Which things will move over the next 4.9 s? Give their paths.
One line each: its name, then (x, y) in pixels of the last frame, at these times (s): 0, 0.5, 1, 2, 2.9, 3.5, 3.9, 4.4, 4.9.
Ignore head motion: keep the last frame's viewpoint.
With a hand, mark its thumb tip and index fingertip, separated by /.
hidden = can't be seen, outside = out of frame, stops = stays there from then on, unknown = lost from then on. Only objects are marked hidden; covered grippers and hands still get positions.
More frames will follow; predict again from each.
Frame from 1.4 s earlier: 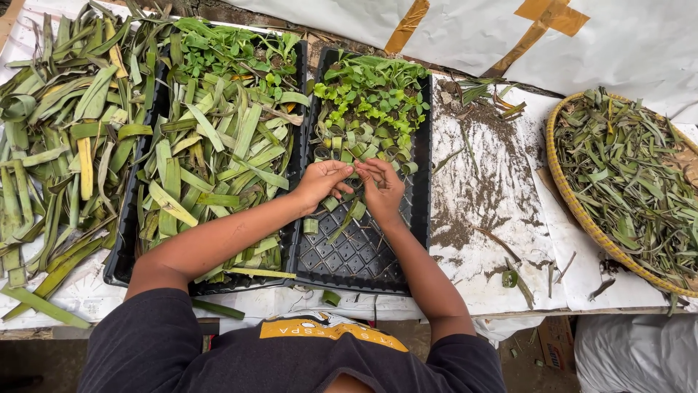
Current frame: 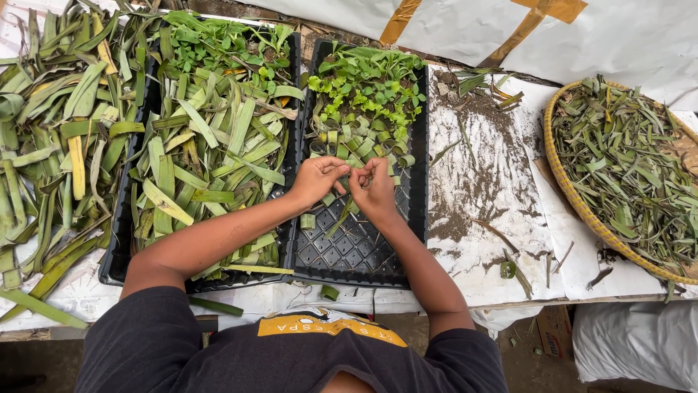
small rolled green leaf strip: (350, 172) (349, 172) (348, 168) (347, 167) (347, 169) (354, 159) (355, 159) (354, 163) (350, 163)
left hand: (347, 167)/(349, 165) (344, 173)/(351, 173) (342, 165)/(343, 161) (344, 161)/(344, 157) (341, 161)/(342, 159) (344, 161)/(346, 153) (350, 163)/(346, 163) (350, 166)/(344, 169) (352, 166)/(347, 151)
right hand: (353, 175)/(363, 170) (352, 180)/(355, 175) (354, 165)/(354, 167) (355, 165)/(352, 166) (354, 163)/(352, 164) (366, 160)/(362, 161) (363, 162)/(359, 162) stops

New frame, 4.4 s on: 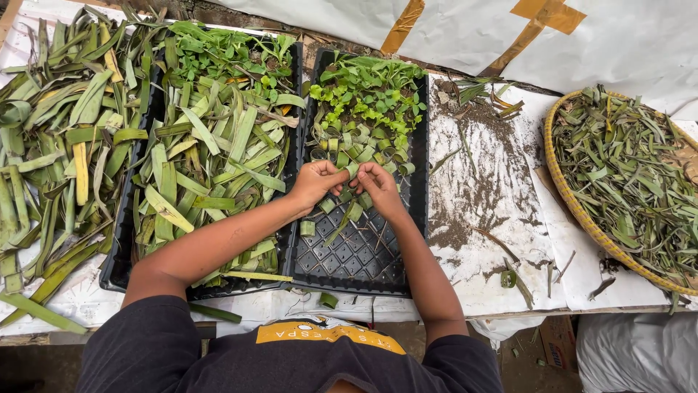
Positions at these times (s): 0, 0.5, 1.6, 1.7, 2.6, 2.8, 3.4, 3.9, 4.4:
left hand: (349, 173)/(343, 176) (350, 173)/(346, 158) (351, 175)/(348, 167) (351, 179)/(349, 167) (338, 161)/(338, 158) (344, 169)/(341, 164) (346, 177)/(347, 163) (350, 172)/(347, 165) (336, 158)/(338, 158)
right hand: (360, 172)/(357, 173) (360, 172)/(358, 173) (359, 168)/(359, 161) (360, 168)/(361, 159) (360, 172)/(355, 164) (357, 173)/(353, 167) (361, 167)/(357, 162) (357, 169)/(354, 163) (353, 172)/(350, 168)

